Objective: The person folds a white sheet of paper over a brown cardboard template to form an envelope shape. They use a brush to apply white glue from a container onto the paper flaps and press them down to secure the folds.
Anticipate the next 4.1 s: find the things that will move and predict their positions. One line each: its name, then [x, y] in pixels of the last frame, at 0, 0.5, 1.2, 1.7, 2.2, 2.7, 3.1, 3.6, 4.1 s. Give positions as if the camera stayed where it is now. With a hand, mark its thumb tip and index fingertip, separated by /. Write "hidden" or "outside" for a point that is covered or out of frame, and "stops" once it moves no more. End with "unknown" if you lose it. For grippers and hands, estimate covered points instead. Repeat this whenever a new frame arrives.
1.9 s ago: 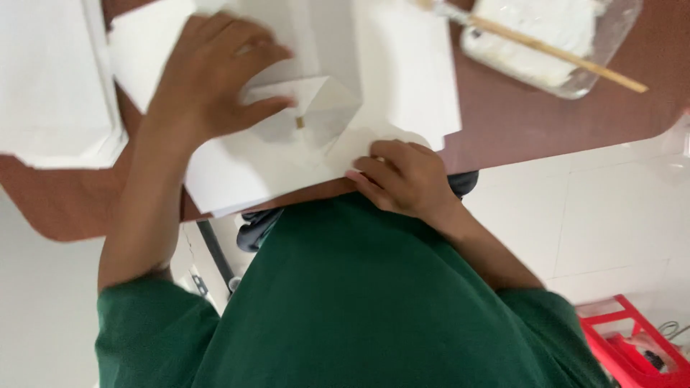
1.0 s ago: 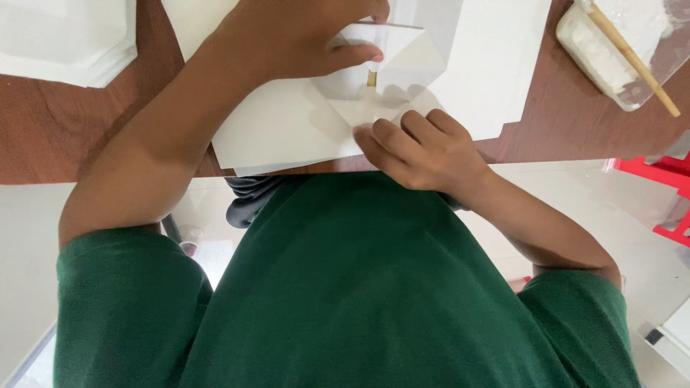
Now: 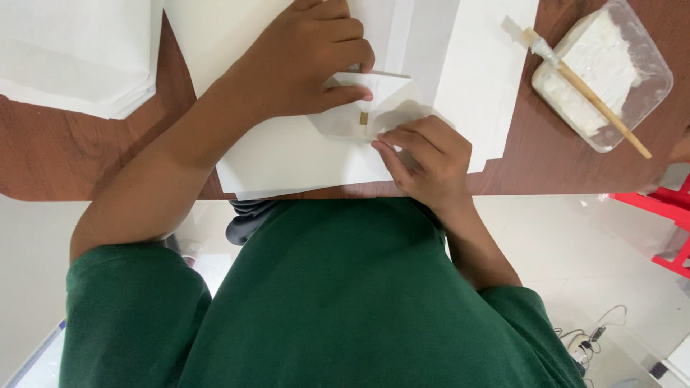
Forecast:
white paper envelope: [388, 48] [392, 46] [391, 47] [388, 50] [389, 50] [386, 49] [385, 47] [380, 43] [379, 61]
left hand: [369, 94]/[357, 66] [374, 123]/[358, 71] [366, 101]/[358, 70] [365, 102]/[358, 70] [372, 101]/[357, 72] [368, 98]/[354, 74] [360, 122]/[356, 75] [360, 145]/[362, 104] [351, 129]/[354, 117]
right hand: [376, 134]/[384, 138] [380, 112]/[384, 121] [369, 104]/[394, 104] [367, 117]/[394, 101] [378, 112]/[395, 98] [367, 102]/[396, 106] [384, 132]/[394, 113] [380, 121]/[392, 103] [400, 134]/[433, 113]

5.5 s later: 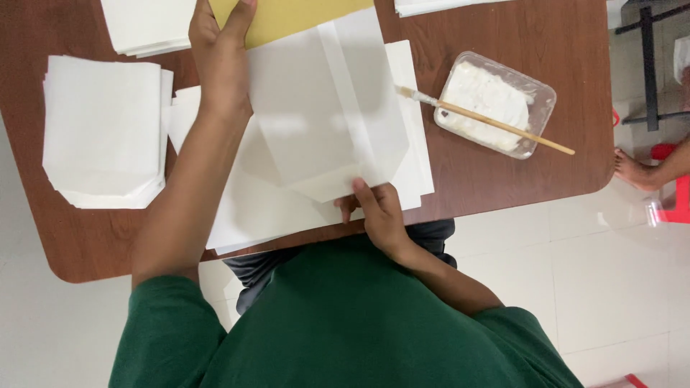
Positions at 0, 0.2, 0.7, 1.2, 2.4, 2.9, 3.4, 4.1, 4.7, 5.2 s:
white paper envelope: [323, 108] [325, 102] [359, 128] [440, 80] [114, 103] [85, 114] [102, 112] stops
brown cardboard template: [286, 16] [281, 15] [124, 31] [289, 89] [327, 114] [358, 94] stops
wooden glue brush: [485, 120] [485, 120] [485, 120] [485, 120] [485, 120] [485, 120] [485, 120] [485, 120] [460, 139] [524, 91]
left hand: outside outside [224, 1]/outside [239, 30]/[218, 13] [128, 195]/[130, 183] [73, 190]/[95, 213] [65, 193]/[89, 212] [262, 167]/[253, 166] [269, 158]/[259, 150] [279, 158]/[248, 125]
right hand: [356, 180]/[344, 195] [349, 175]/[353, 213] [409, 205]/[397, 208] [427, 166]/[421, 150] [332, 115]/[321, 125] [357, 93]/[356, 88] [358, 104]/[360, 99] [491, 123]/[484, 140] [461, 156]/[464, 162] [525, 89]/[525, 82]

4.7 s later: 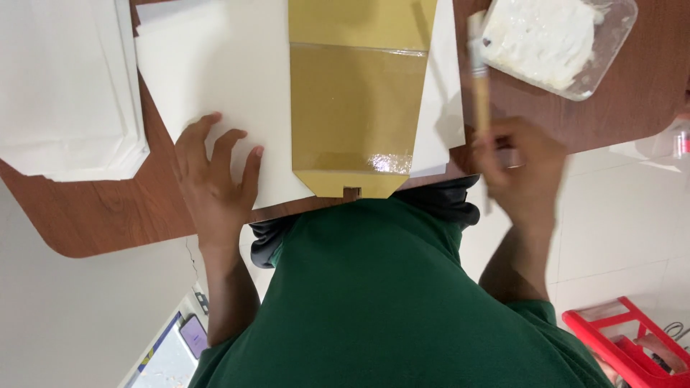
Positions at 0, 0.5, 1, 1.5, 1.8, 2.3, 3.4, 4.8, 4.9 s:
brown cardboard template: [359, 59] [359, 59] [359, 59] [355, 59] [355, 59] [318, 34] [289, 17] [299, 22] [299, 22]
wooden glue brush: [482, 108] [570, 48] [578, 48] stops
white paper sheet: [264, 97] [264, 97] [264, 97] [264, 97] [264, 115] [264, 113] [259, 126] stops
left hand: [254, 143]/[242, 135] [267, 142]/[225, 102] [221, 130]/[170, 108] [215, 116]/[169, 91] [203, 115]/[164, 85] [197, 120]/[154, 92] [194, 144]/[180, 139] [256, 138]/[226, 109] [256, 138]/[221, 109]
right hand: [481, 130]/[484, 136] [573, 44]/[574, 32] [451, 173]/[459, 166] [350, 208]/[347, 188] [367, 195]/[361, 188] [390, 198]/[380, 196] [338, 166]/[339, 114] [353, 164]/[350, 139] [353, 163]/[350, 138]

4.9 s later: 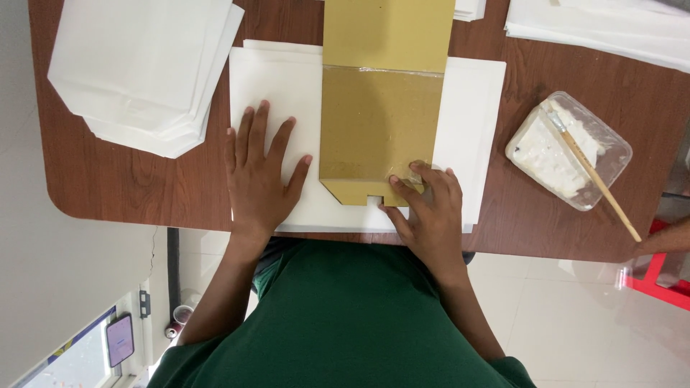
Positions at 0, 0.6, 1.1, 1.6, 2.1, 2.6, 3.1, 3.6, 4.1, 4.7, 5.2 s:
brown cardboard template: [384, 75] [386, 76] [415, 80] stops
white paper sheet: [308, 140] [311, 135] [312, 144] [306, 148] [362, 145] [368, 150] [367, 150] [366, 152] [366, 154] [362, 149] [358, 148]
left hand: [309, 153]/[289, 118] [298, 143]/[276, 108] [308, 172]/[267, 108] [315, 200]/[285, 152] [386, 234]/[391, 178] [373, 188]/[385, 125] [379, 191]/[394, 125] [382, 190]/[395, 124] [385, 184]/[403, 129] [373, 120]/[393, 114] [371, 122]/[390, 104]
right hand: [383, 202]/[390, 180] [383, 204]/[392, 180] [385, 204]/[392, 179] [385, 203]/[394, 179] [381, 216]/[386, 182] [395, 214]/[379, 189] [408, 208]/[384, 185] [406, 206]/[391, 178] [408, 207]/[390, 181] [398, 204]/[385, 186] [336, 242]/[306, 225]

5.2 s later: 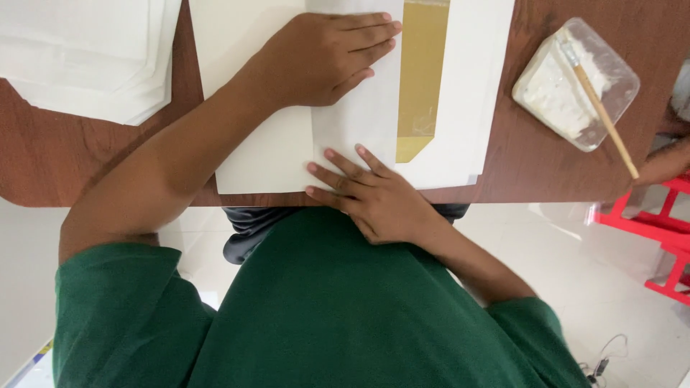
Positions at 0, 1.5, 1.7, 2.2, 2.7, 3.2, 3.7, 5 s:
white paper sheet: [358, 97] [380, 102] [382, 99] [381, 103] stops
left hand: [371, 65]/[393, 42] [376, 123]/[402, 46] [377, 122]/[402, 47] [374, 125]/[401, 50] [381, 132]/[417, 72] [388, 142]/[417, 82] [390, 138]/[417, 81] [406, 143]/[425, 79]
right hand: [341, 206]/[307, 190] [446, 112]/[488, 79] [451, 111]/[485, 84] [463, 117]/[504, 87] [483, 105]/[486, 105] [488, 95]/[487, 126] [457, 69]/[471, 84] [479, 89]/[499, 113]

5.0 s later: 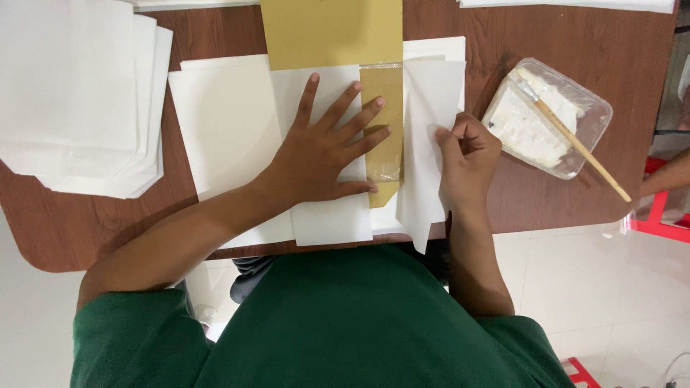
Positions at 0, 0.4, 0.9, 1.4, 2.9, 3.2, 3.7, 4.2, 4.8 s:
left hand: [378, 190]/[386, 132] [380, 182]/[377, 126] [338, 165]/[348, 104] [342, 162]/[348, 95] [340, 138]/[341, 84] [340, 128]/[331, 77] [336, 159]/[336, 92] [335, 196]/[348, 117] [335, 197]/[355, 118]
right hand: [441, 133]/[460, 155] [435, 129]/[446, 151] [402, 138]/[388, 126] [367, 159]/[367, 128] [370, 234]/[347, 195] [383, 266]/[359, 242] [376, 158]/[389, 90] [360, 171]/[381, 90] [353, 166]/[376, 87]

